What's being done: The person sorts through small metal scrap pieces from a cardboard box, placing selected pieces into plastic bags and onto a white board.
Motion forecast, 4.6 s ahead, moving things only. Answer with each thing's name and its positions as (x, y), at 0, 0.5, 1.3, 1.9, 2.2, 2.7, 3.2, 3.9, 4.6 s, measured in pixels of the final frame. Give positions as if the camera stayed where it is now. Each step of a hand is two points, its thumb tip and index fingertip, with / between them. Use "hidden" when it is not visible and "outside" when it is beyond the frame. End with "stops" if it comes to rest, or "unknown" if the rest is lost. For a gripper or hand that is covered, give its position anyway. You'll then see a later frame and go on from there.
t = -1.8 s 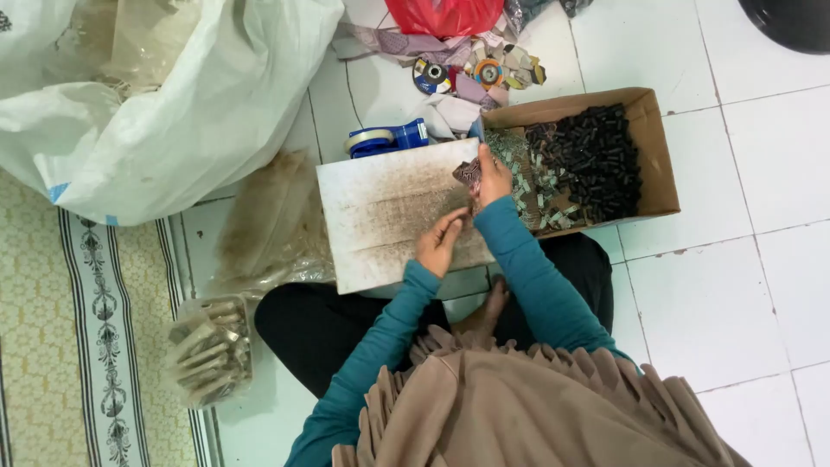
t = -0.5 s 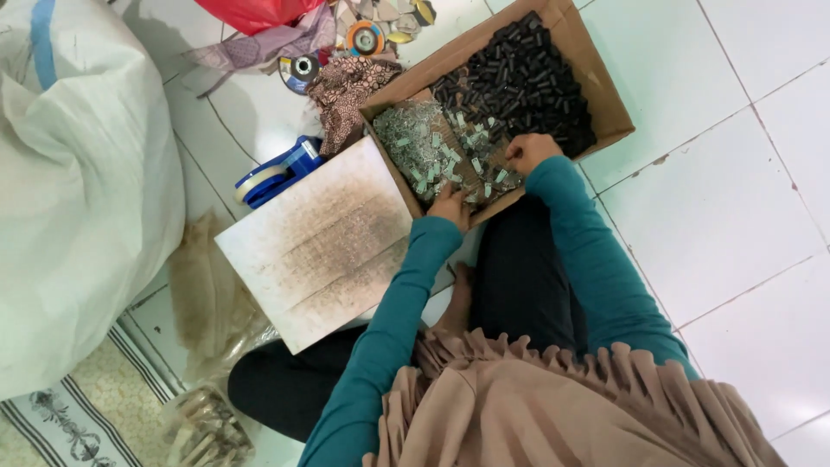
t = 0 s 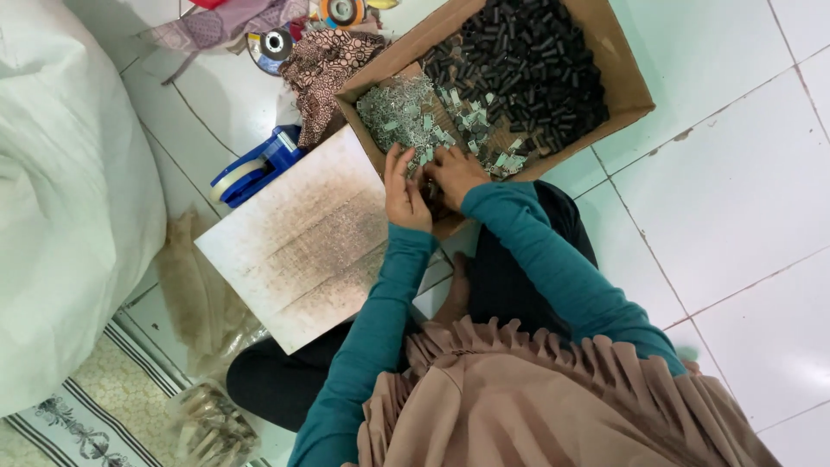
handful of small metal plates: hidden hidden hidden hidden (440, 164) (438, 174) (435, 184) (430, 189) (398, 231)
left hand: (401, 177)/(410, 148) (403, 175)/(409, 146) (405, 176)/(396, 141) (403, 169)/(378, 136) (405, 158)/(398, 134) (411, 156)/(442, 152) (416, 163)/(440, 157) (400, 175)/(426, 164) (365, 232)/(385, 213)
right hand: (445, 185)/(430, 173) (435, 198)/(420, 181) (421, 190)/(419, 166) (446, 167)/(440, 167) (451, 163)/(446, 157) (439, 177)/(426, 174) (456, 156)/(446, 139) (450, 160)/(448, 154) (396, 228)/(392, 216)

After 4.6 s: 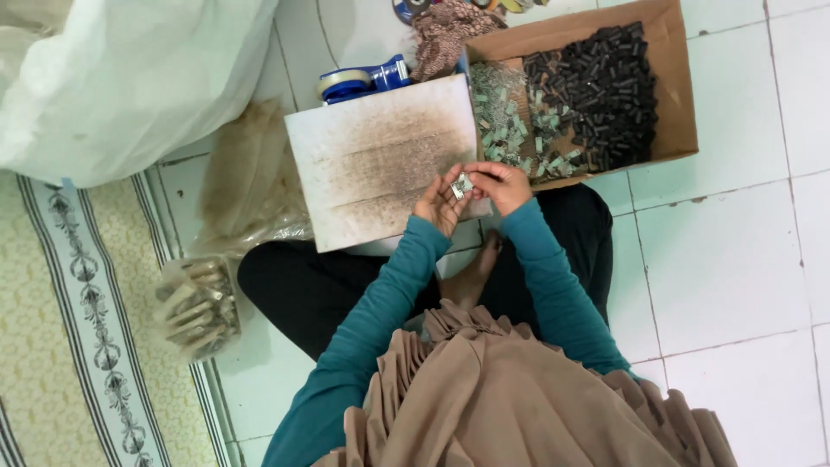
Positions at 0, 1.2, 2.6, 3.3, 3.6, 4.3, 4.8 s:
handful of small metal plates: (460, 187) (362, 181) stops
left hand: (438, 172)/(458, 166) (521, 147)/(511, 149) (504, 143)/(483, 138) (503, 140)/(483, 132) (504, 141)/(484, 131) (498, 138)/(508, 140) (521, 141)/(534, 141)
right hand: (469, 177)/(468, 167) (563, 152)/(561, 144) (504, 182)/(492, 161) (496, 185)/(497, 180) (496, 188)/(500, 181) (531, 159)/(531, 156) (558, 155)/(551, 140)

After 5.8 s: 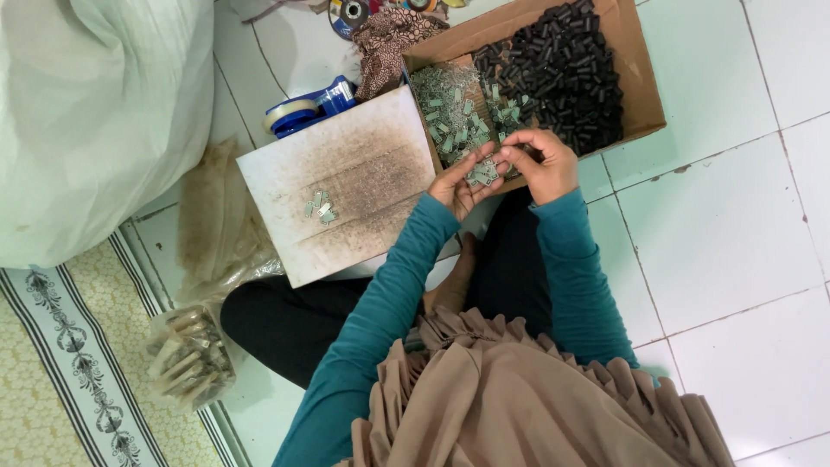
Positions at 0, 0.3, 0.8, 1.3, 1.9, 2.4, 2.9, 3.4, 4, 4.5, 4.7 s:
handful of small metal plates: (484, 171) (483, 173) (480, 182) (482, 179) (473, 181) (471, 182) (438, 190) (376, 198) (361, 200) (347, 202) (347, 202)
left hand: (474, 154)/(489, 144) (487, 171)/(489, 148) (485, 179)/(484, 159) (485, 184)/(483, 162) (464, 161)/(483, 158) (454, 161)/(478, 160) (417, 174)/(443, 168) (356, 185)/(373, 174) (346, 172)/(366, 159) (448, 141)/(442, 138) (446, 139)/(441, 136)
right hand: (492, 149)/(499, 142) (507, 148)/(513, 142) (484, 179)/(484, 169) (494, 167)/(497, 159) (503, 154)/(503, 148) (484, 157)/(483, 155) (470, 163)/(473, 155) (375, 194)/(371, 178) (433, 157)/(428, 147) (473, 164)/(452, 144) (460, 176)/(452, 150)

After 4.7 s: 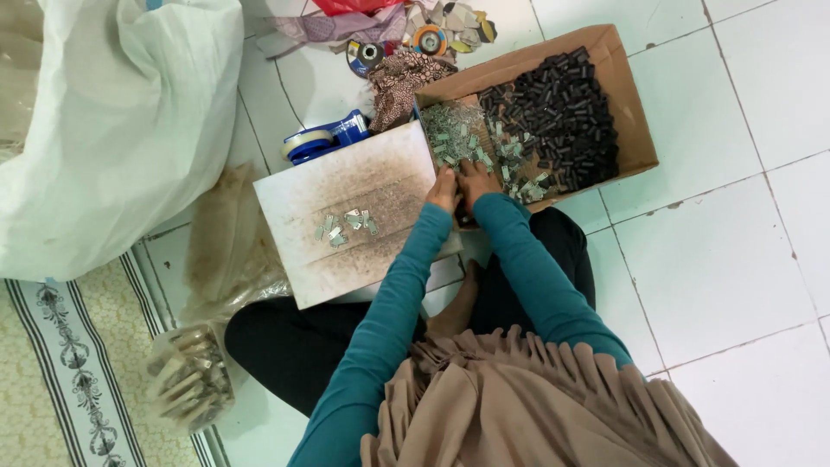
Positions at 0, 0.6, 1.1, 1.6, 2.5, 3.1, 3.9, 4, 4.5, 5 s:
handful of small metal plates: hidden hidden (466, 200) (465, 193) (463, 187) (463, 187) (435, 213) (419, 224) (340, 250) (337, 256)
left hand: (453, 166)/(447, 164) (446, 166)/(443, 164) (452, 171)/(471, 170) (451, 176)/(468, 173) (449, 179)/(459, 170) (447, 178)/(459, 169) (414, 208)/(427, 198) (398, 221)/(410, 210) (318, 244)/(323, 224) (465, 183)/(469, 174)
right hand: (464, 202)/(457, 178) (472, 176)/(471, 172) (474, 195)/(473, 188) (486, 188)/(474, 177) (465, 195)/(470, 194) (487, 197)/(488, 189) (453, 210)/(455, 200) (427, 223)/(426, 212) (372, 231)/(363, 221) (506, 172)/(501, 164)

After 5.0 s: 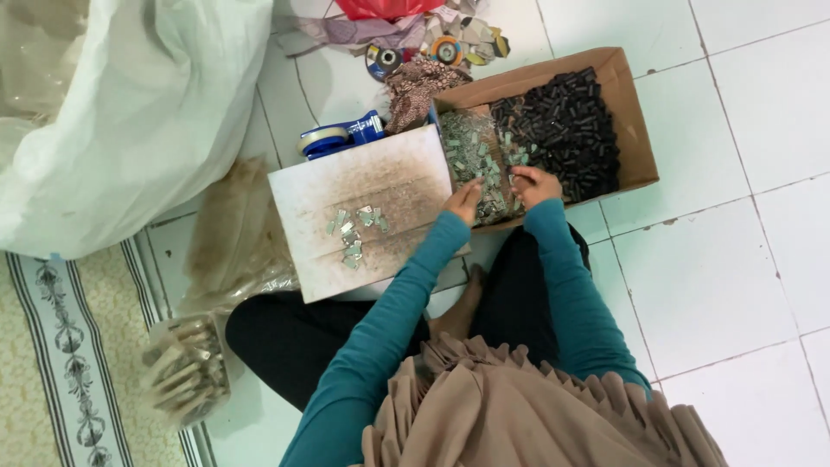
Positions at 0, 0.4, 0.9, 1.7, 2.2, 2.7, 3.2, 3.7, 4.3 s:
left hand: (477, 186)/(481, 178) (478, 176)/(464, 169) (473, 170)/(456, 158) (465, 173)/(452, 158) (464, 173)/(450, 159) (461, 175)/(449, 160) (460, 173)/(448, 160) (463, 173)/(458, 161) (473, 179)/(462, 161)
right hand: (517, 178)/(513, 170) (493, 179)/(493, 156) (490, 183)/(489, 179) (477, 209)/(473, 185) (477, 211)/(472, 186) (480, 211)/(477, 200) (477, 211)/(478, 209) (515, 175)/(511, 170) (513, 161)/(494, 168)

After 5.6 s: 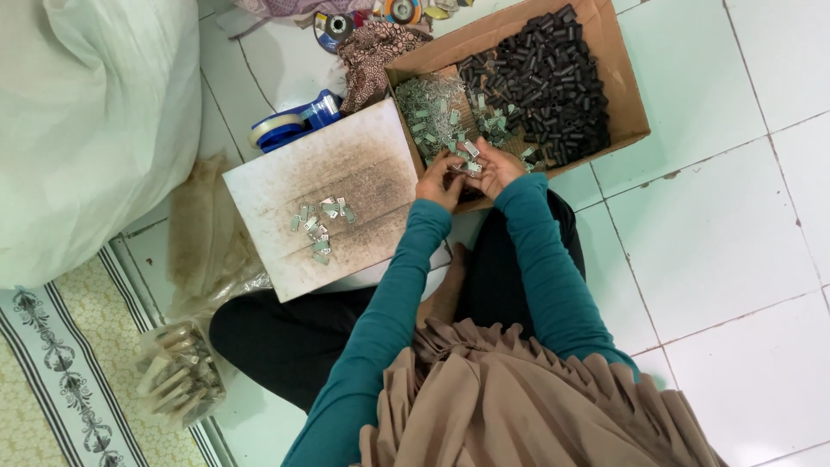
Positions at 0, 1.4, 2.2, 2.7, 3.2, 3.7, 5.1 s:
handful of small metal plates: (469, 160) (452, 173) (448, 169) (450, 170) (445, 167) (443, 169) (389, 217)
left hand: (463, 176)/(463, 160) (439, 147)/(456, 140) (443, 156)/(450, 144) (452, 163)/(453, 146) (430, 148)/(448, 145) (433, 153)/(446, 146) (371, 202)/(389, 194)
right hand: (478, 136)/(461, 146) (469, 173)/(462, 145) (489, 151)/(499, 129) (481, 151)/(481, 145) (467, 152)/(477, 151) (456, 158)/(466, 151) (396, 212)/(398, 208)

